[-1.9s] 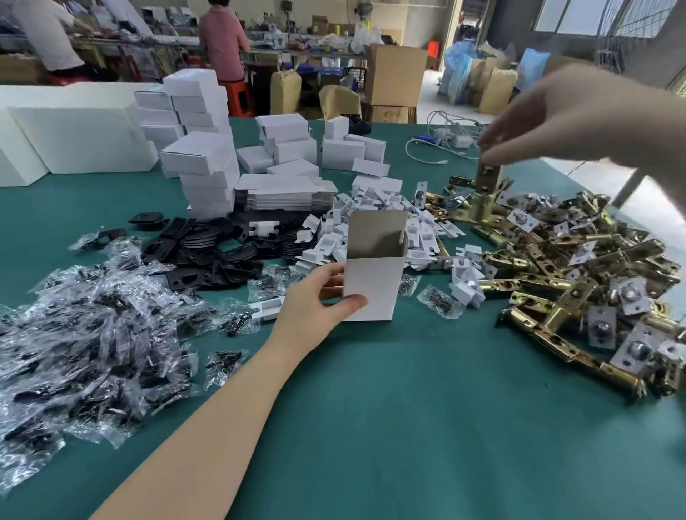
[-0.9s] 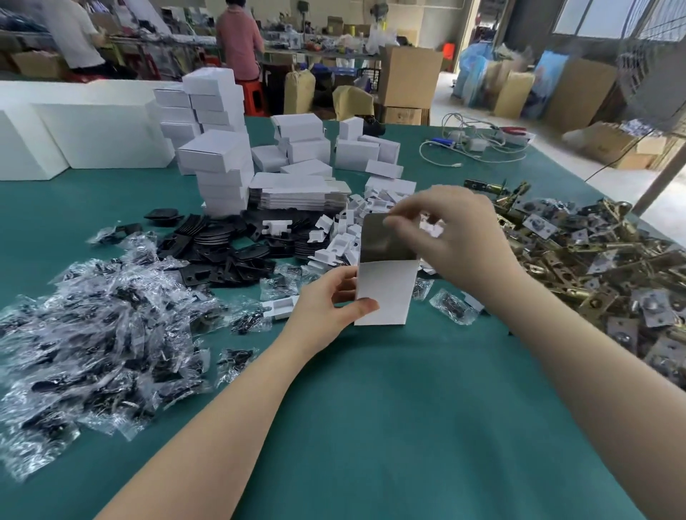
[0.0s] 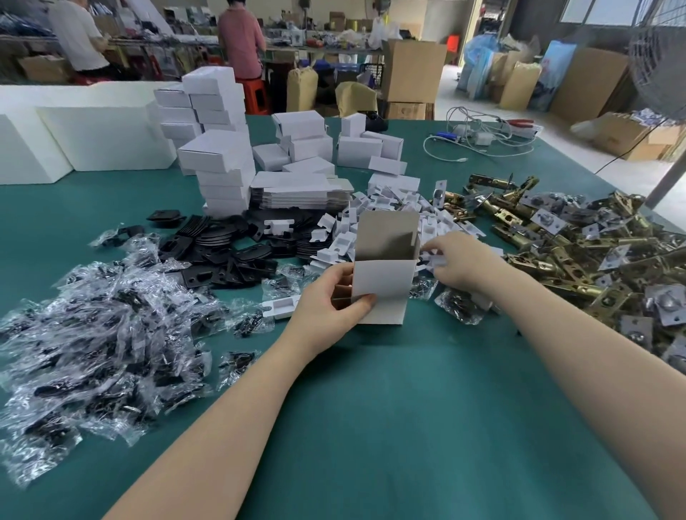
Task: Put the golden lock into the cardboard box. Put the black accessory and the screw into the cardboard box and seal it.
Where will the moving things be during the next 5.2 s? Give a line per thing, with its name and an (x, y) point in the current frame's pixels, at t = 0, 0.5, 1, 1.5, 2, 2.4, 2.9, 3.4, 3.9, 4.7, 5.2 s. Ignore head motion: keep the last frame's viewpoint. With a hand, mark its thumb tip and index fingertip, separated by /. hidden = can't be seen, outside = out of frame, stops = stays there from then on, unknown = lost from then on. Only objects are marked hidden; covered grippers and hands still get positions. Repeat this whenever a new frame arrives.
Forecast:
small white plastic insert: (435, 261) (437, 236) (430, 267) (411, 215) (406, 230) hidden hidden hidden hidden hidden hidden
left hand: (374, 296)/(369, 267) (374, 295)/(371, 266) (374, 296)/(369, 267) (374, 296)/(370, 268) (374, 295)/(369, 268) (372, 297)/(369, 269) (306, 222)/(310, 205) (254, 251)/(265, 244) (257, 250)/(255, 242) (252, 220)/(253, 216) (259, 211)/(273, 215)
right hand: (441, 264)/(419, 250) (437, 236)/(434, 227) (424, 269)/(422, 262) (413, 220)/(406, 196) (411, 240)/(399, 219) (414, 240)/(424, 226) (377, 290)/(388, 274) (376, 289)/(387, 277) (377, 286)/(388, 273) stops

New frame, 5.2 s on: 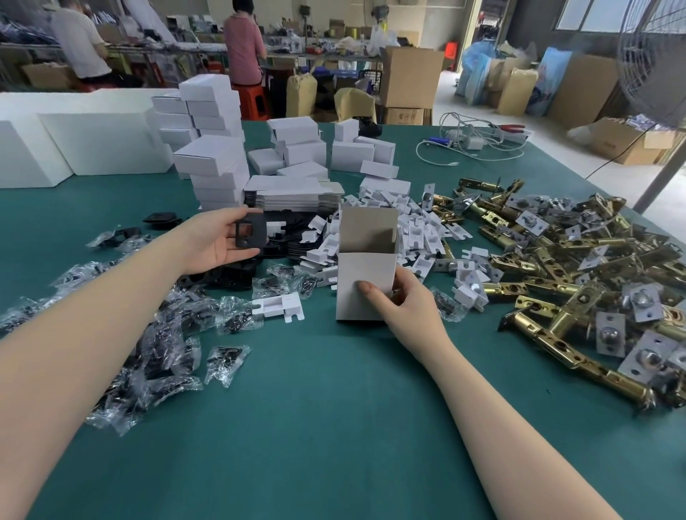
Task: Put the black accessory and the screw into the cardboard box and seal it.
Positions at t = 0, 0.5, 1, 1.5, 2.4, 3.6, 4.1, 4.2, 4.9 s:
black strike plate: (251, 231) (250, 236) (362, 193) (375, 238) (378, 234) hidden hidden hidden hidden
small clear bag of screws: (237, 317) (237, 317) (237, 317) (237, 317) (237, 317) (239, 317) (270, 219) (314, 193) hidden
left hand: (250, 212)/(264, 216) (252, 239)/(247, 228) (350, 181)/(357, 175) (378, 228)/(393, 224) (371, 227)/(384, 228) (232, 307)/(240, 303) (265, 202)/(260, 202) (301, 184)/(298, 181) (371, 233)/(380, 230)
right hand: (362, 282)/(370, 276) (362, 282)/(370, 275) (361, 283)/(372, 277) (363, 281)/(373, 271) (368, 275)/(381, 260) (354, 295)/(367, 274) (355, 293)/(368, 278) stops

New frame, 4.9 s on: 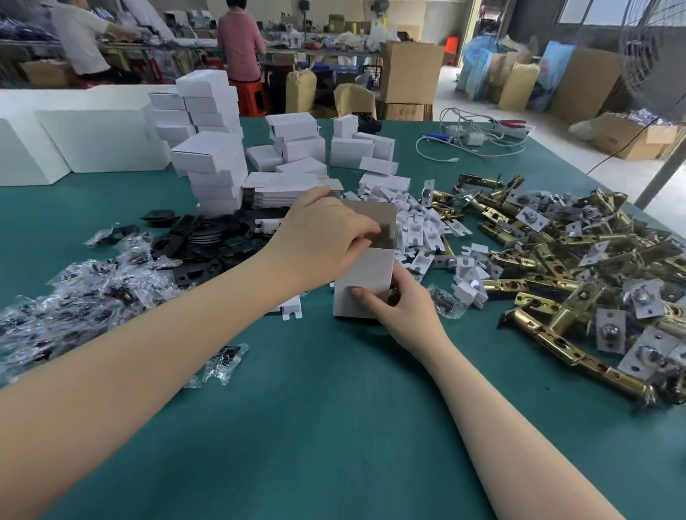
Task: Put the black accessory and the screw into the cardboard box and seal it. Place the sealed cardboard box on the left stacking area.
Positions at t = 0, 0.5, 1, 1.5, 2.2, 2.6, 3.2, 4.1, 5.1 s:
white cardboard box: (367, 268) (373, 269) (365, 273) (368, 278) (365, 283) (364, 284) (364, 282) (339, 237) (205, 134)
left hand: (370, 230)/(379, 226) (368, 236)/(366, 239) (345, 258)/(346, 229) (349, 257)/(354, 249) (350, 267)/(354, 255) (349, 254)/(353, 239) (346, 257)/(350, 254) (345, 210)/(324, 209) (178, 110)/(178, 138)
right hand: (354, 287)/(368, 276) (355, 287)/(369, 277) (383, 265)/(390, 236) (387, 250)/(400, 219) (380, 264)/(381, 256) (382, 253)/(385, 241) (381, 259)/(381, 254) (360, 310)/(404, 242) (357, 303)/(370, 264)

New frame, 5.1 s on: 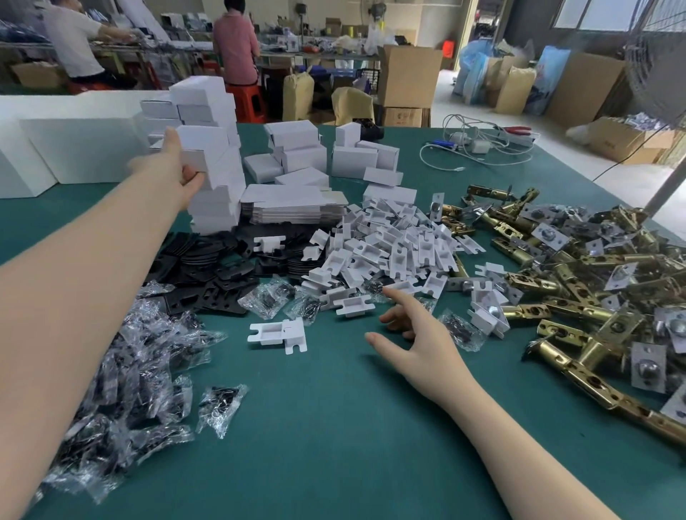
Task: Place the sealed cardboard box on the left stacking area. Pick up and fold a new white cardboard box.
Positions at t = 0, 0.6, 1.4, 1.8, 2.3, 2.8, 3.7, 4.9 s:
white folding cardboard box: (290, 195) (290, 195) (304, 194) (323, 189) (334, 137) (389, 285) (369, 290) (388, 317)
left hand: (170, 122)/(170, 152) (286, 190)/(292, 173) (274, 212)/(292, 212) (289, 192)/(283, 208) (323, 185)/(321, 184) (360, 312)/(364, 282) (350, 301)/(341, 254) (367, 303)/(349, 268)
right hand: (368, 335)/(380, 290) (369, 332)/(377, 292) (370, 329)/(372, 299) (373, 330)/(371, 330) (379, 310)/(373, 317) (386, 318)/(411, 272) (374, 313)/(397, 269) (412, 290)/(396, 313)

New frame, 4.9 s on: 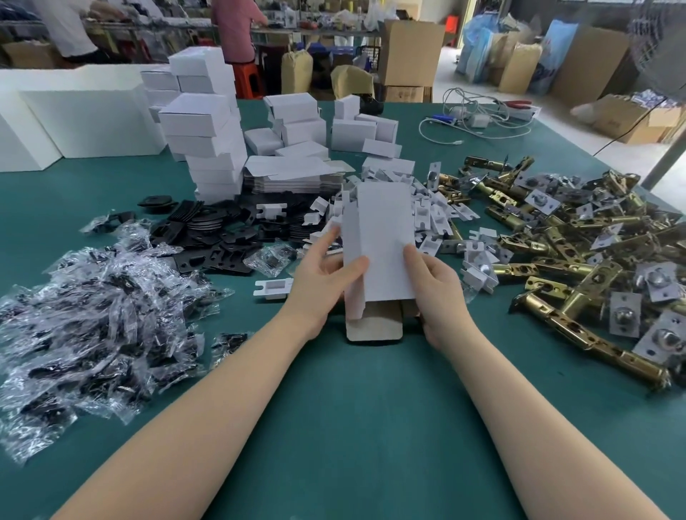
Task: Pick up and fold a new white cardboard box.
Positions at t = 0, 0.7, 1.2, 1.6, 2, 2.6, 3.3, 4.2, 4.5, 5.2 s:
white folding cardboard box: (379, 249) (375, 253) (391, 239) (382, 234) (375, 235) (380, 244) (369, 242) (377, 244) (375, 246) (369, 232)
left hand: (364, 258)/(347, 228) (345, 246)/(347, 263) (381, 260)/(349, 227) (369, 262)/(358, 231) (356, 249)/(359, 227) (367, 270)/(365, 239) (358, 260)/(353, 244) (374, 261)/(378, 249) (380, 275)/(385, 271) (382, 278)/(383, 240)
right hand: (406, 246)/(392, 269) (399, 254)/(403, 277) (406, 250)/(423, 243) (378, 272)/(407, 230) (394, 259)/(400, 234) (412, 273)/(406, 248) (404, 266)/(398, 253) (392, 271)/(396, 238) (386, 269)/(402, 261) (402, 259)/(413, 250)

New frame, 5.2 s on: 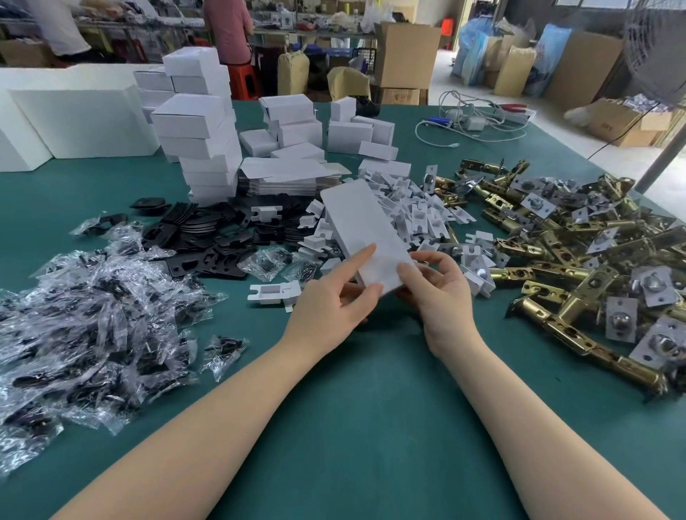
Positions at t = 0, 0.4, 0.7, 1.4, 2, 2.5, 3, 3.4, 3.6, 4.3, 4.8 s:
white folding cardboard box: (366, 236) (371, 245) (372, 272) (372, 271) (361, 268) (357, 261) (415, 259) (379, 268) (359, 250) (370, 257) (374, 259)
left hand: (379, 284)/(380, 245) (393, 294)/(374, 239) (377, 310)/(355, 235) (365, 306)/(350, 242) (358, 305)/(341, 238) (366, 294)/(339, 233) (388, 300)/(354, 220) (384, 293)/(375, 260) (367, 274)/(355, 242) (364, 274)/(358, 243) (365, 279)/(359, 252)
right hand: (399, 264)/(410, 254) (415, 252)/(436, 242) (401, 256)/(410, 238) (409, 252)/(407, 231) (391, 273)/(391, 232) (384, 273)/(387, 234) (475, 241)/(474, 234) (418, 254)/(392, 282) (401, 260)/(381, 273) (443, 226)/(447, 208) (533, 316)/(554, 308)

